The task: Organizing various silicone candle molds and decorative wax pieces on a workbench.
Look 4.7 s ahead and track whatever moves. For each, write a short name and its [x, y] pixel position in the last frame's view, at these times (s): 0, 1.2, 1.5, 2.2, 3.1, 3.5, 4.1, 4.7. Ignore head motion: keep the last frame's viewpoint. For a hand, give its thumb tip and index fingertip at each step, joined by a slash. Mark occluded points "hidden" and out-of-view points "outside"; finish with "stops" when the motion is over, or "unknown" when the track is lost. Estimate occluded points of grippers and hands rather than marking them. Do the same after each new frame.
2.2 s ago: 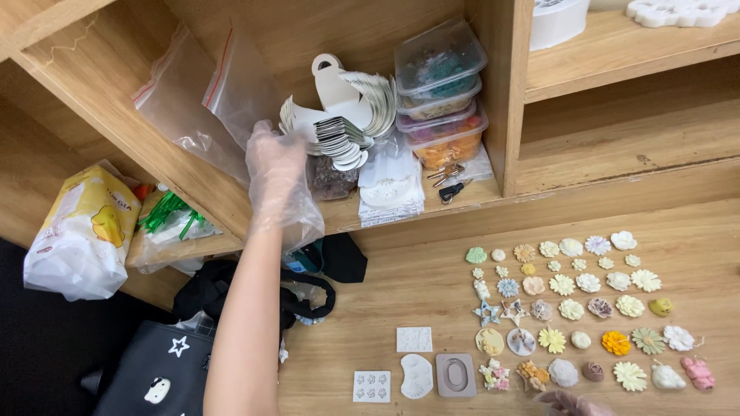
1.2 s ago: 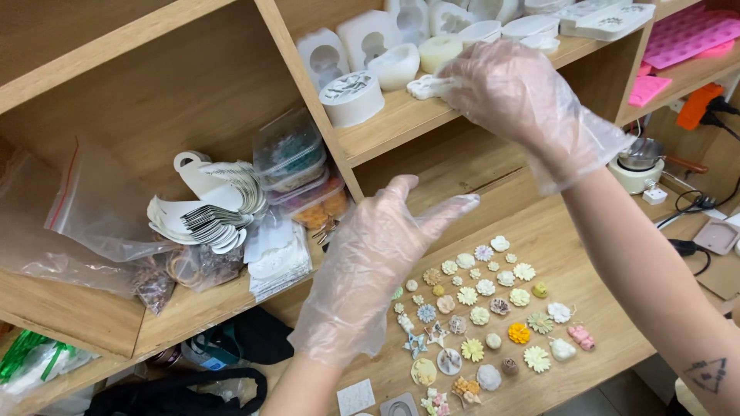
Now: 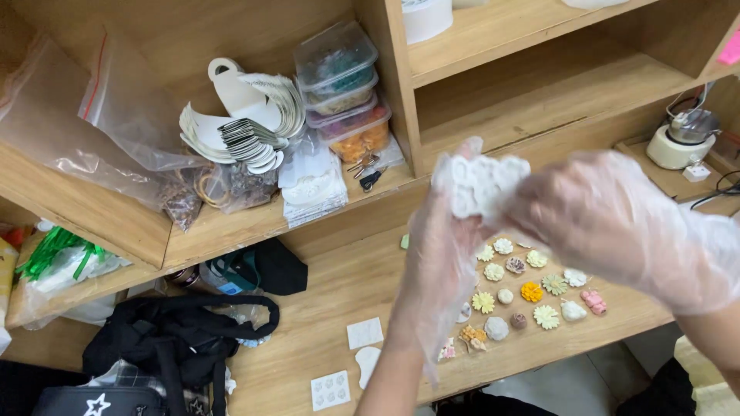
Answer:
white scalloped flower-cluster mold: [483, 185] [374, 377] [315, 336] [320, 339] [304, 344] stops
left hand: [432, 171]/[472, 144] [359, 383]/[365, 376] [303, 335]/[308, 333] [311, 339]/[306, 331] [372, 277]/[334, 249] [442, 249]/[352, 189] [510, 150]/[447, 100] [524, 137]/[486, 102]
right hand: [507, 230]/[519, 217] [403, 369]/[399, 364] [427, 356]/[424, 353] [438, 351]/[437, 350] [436, 329]/[430, 329] [460, 280]/[449, 264] [458, 306]/[455, 308] outside

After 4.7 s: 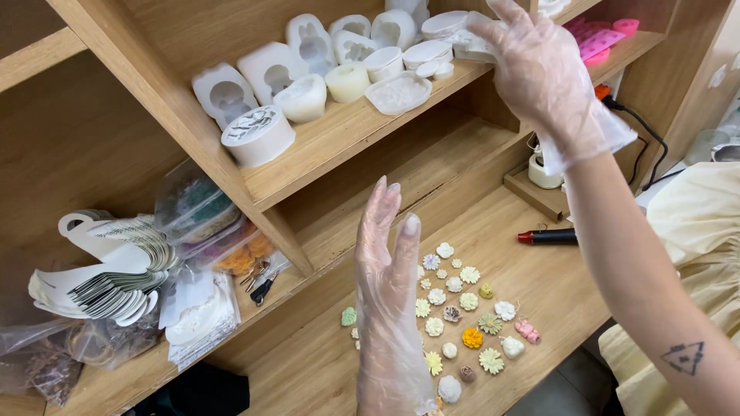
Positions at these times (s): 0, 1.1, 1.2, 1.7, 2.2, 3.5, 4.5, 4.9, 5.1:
white rectangular leaf-pattern mold: [476, 38] [361, 377] [341, 407] outside [322, 405] [304, 381] stops
white square four-flower mold: [475, 52] [368, 414] outside outside outside outside outside outside outside
left hand: [418, 220]/[381, 182] [353, 394]/[351, 343] outside/[333, 367] outside/[343, 411] outside outside outside outside outside
right hand: [517, 37]/[482, 14] outside/[381, 384] outside/[383, 386] outside/[349, 406] [330, 393]/[336, 390] outside outside/[356, 412] [382, 414]/[380, 410] outside/[381, 412]

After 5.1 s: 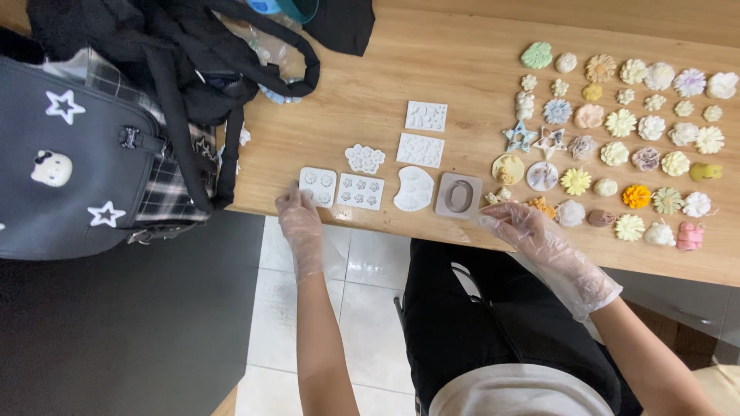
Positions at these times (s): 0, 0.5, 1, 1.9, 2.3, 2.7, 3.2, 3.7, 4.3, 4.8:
white square four-flower mold: [317, 187] [352, 179] stops
small round white mold: hidden hidden hidden hidden hidden outside outside [549, 214] [526, 224] [535, 232]
left hand: [304, 194]/[294, 182] [364, 154]/[337, 133] [717, 186]/[651, 67] outside outside outside [720, 198]/outside [495, 190]/[536, 186] [503, 181]/[543, 176] [511, 183]/[548, 180]
right hand: [493, 228]/[485, 218] [568, 225]/[551, 210] [677, 243]/[662, 219] unknown

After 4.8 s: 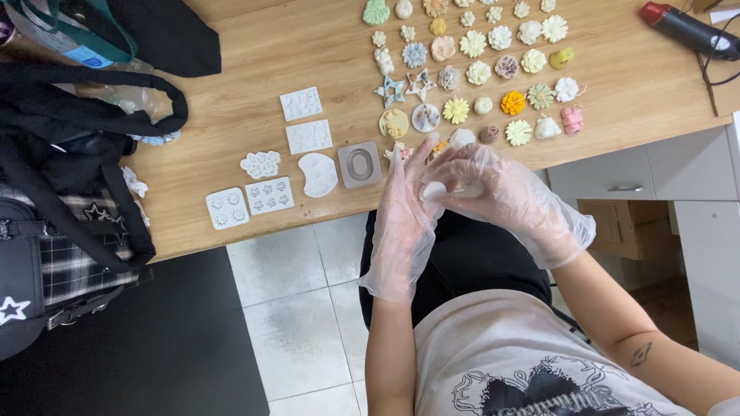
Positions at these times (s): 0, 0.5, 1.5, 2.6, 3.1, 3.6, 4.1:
small round white mold: [434, 192] [432, 187] [415, 180] [426, 187] [430, 212] [412, 190] [399, 179]
left hand: [394, 157]/[431, 140] [397, 158]/[412, 137] [399, 164]/[394, 141] [395, 164]/[403, 136] [409, 190]/[417, 170] [366, 195]/[385, 191] [332, 214]/[344, 202]
right hand: [444, 205]/[435, 178] [441, 189]/[442, 159] [425, 194]/[425, 162] [428, 205]/[430, 163] [439, 230]/[423, 200] [414, 200]/[414, 183] [405, 189]/[397, 167]

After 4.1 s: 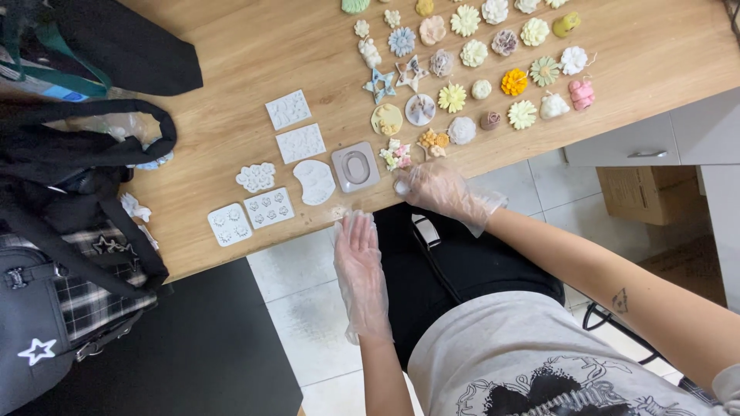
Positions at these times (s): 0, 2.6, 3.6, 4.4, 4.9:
white petal-shaped mold: hidden hidden [579, 148] [516, 165] [485, 175]
left hand: [336, 230]/[348, 214] [606, 239]/[564, 99] [449, 148]/[510, 72] [418, 148]/[481, 94] [438, 162]/[460, 108]

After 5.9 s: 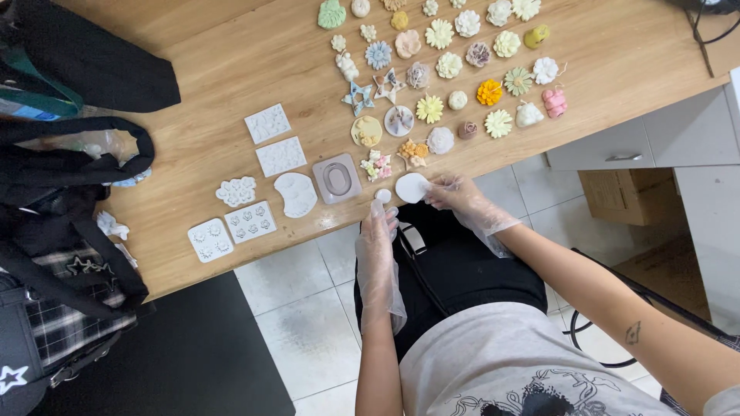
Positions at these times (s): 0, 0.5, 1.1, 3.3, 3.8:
white petal-shaped mold: [413, 187] [414, 194] [433, 207] stops
left hand: [374, 204]/[382, 206] [377, 209]/[382, 211] [542, 207]/[524, 207] [515, 205]/[512, 204] [483, 212]/[481, 195]
right hand: [429, 188]/[426, 189] [429, 194]/[442, 192] [512, 108]/[524, 83] unknown

